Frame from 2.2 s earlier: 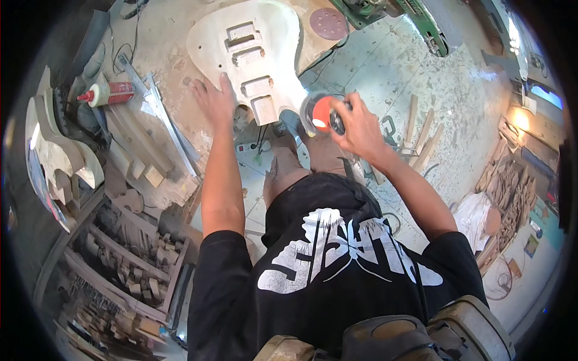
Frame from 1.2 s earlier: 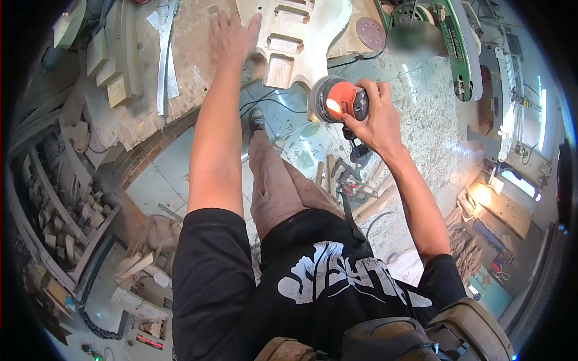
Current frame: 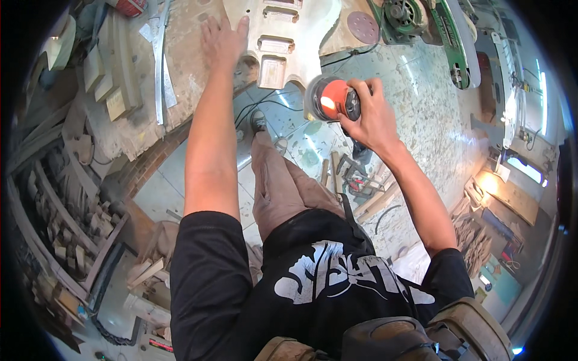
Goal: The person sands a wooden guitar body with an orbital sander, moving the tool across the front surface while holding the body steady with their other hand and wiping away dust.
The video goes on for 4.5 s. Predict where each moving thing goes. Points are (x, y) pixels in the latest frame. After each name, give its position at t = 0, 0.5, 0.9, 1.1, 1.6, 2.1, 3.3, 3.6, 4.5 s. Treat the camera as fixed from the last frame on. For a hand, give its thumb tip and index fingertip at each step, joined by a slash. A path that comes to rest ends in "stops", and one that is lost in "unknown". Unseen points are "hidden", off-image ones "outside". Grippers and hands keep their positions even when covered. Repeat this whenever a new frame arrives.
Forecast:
orange and black orbital sander: (333, 99) (325, 113) (330, 117) (342, 103) (335, 122) (314, 75) (323, 51) (316, 48) (318, 37)
right hand: (345, 115)/(348, 86) (338, 128)/(340, 97) (343, 128)/(348, 99) (348, 117)/(358, 87) (346, 135)/(351, 106) (330, 85)/(332, 52) (334, 57)/(336, 27) (333, 54)/(330, 22) (330, 46)/(323, 16)

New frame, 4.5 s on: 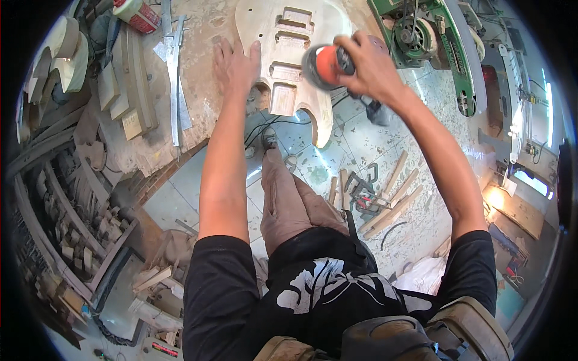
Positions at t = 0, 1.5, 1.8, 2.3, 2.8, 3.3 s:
orange and black orbital sander: (329, 66) (332, 50) (330, 119) (357, 149) (347, 137) (348, 117)
right hand: (340, 75)/(333, 45) (340, 58)/(341, 26) (346, 133)/(339, 102) (367, 166)/(367, 134) (358, 155)/(356, 125) (355, 133)/(357, 103)

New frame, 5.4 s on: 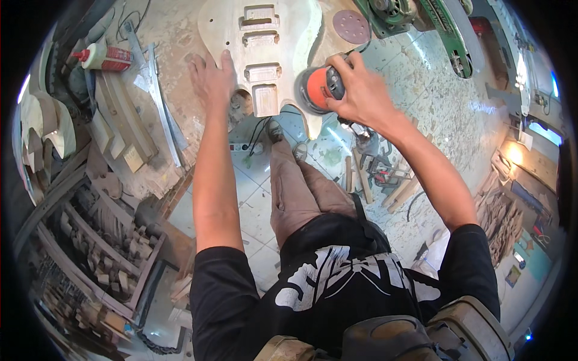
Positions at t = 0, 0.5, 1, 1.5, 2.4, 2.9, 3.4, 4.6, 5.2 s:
orange and black orbital sander: (320, 88) (320, 82) (326, 71) (314, 69) (322, 51) (327, 46) (332, 39) (332, 28) (335, 24)
right hand: (335, 97)/(332, 63) (332, 90)/(331, 56) (333, 79)/(332, 45) (327, 75)/(324, 41) (328, 56)/(329, 25) (334, 50)/(334, 19) (338, 42)/(340, 12) (339, 31)/outside (340, 25)/outside

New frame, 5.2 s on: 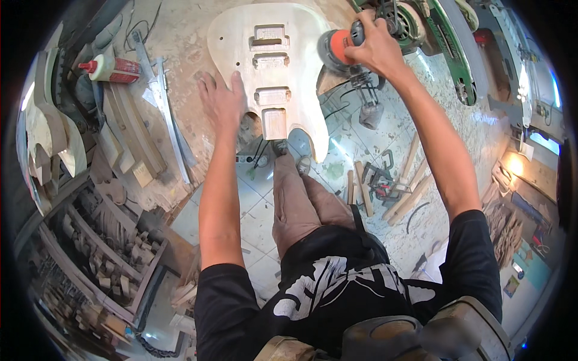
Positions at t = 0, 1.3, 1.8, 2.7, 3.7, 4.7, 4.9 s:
orange and black orbital sander: (342, 47) (398, 169) (394, 161) (234, 65) (238, 87) (235, 84) (224, 38)
left hand: (235, 73)/(214, 70) (231, 33)/(220, 18) (231, 63)/(208, 49) (225, 115)/(226, 110) (225, 120)/(222, 112) stops
right hand: (348, 49)/(355, 19) (401, 179)/(421, 159) (399, 172)/(417, 147) (246, 65)/(213, 46) (257, 86)/(219, 75) (249, 82)/(216, 72) (233, 35)/(205, 22)

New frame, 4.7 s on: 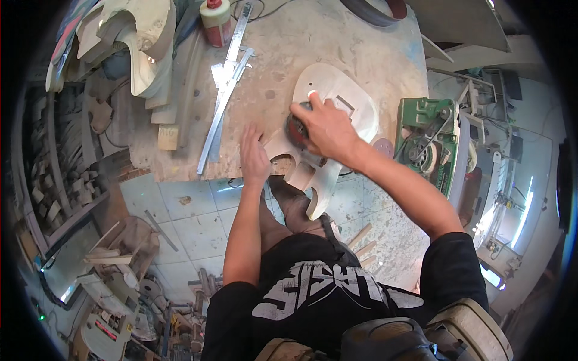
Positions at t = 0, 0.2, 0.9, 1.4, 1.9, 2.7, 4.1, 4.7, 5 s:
orange and black orbital sander: (302, 129) (319, 88) (319, 83) (318, 80) (315, 93) (304, 133) (310, 88) (370, 124) (340, 161)
right hand: (311, 135)/(296, 109) (326, 91)/(318, 64) (326, 86)/(320, 58) (327, 82)/(322, 55) (321, 95)/(318, 68) (316, 145)/(301, 116) (314, 90)/(309, 63) (376, 131)/(388, 110) (345, 176)/(352, 152)

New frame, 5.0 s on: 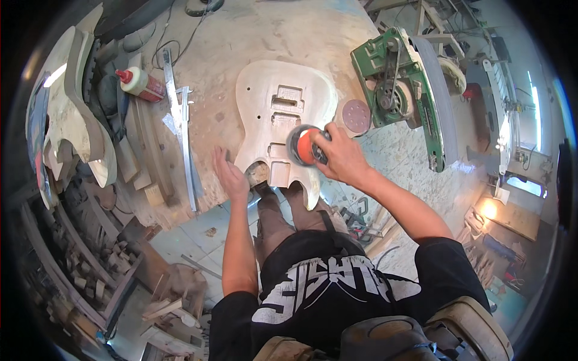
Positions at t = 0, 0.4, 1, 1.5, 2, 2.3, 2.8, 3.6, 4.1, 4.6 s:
orange and black orbital sander: (308, 145) (314, 94) (311, 135) (327, 100) (321, 108) (324, 141) (333, 81) (330, 89) (329, 123) (339, 92)
right hand: (321, 157)/(314, 133) (323, 100)/(320, 73) (323, 148)/(316, 126) (336, 110)/(335, 84) (331, 118)/(331, 92) (334, 156)/(331, 134) (340, 81)/(341, 56) (336, 91)/(338, 69) (337, 132)/(339, 106) (346, 102)/(350, 76)

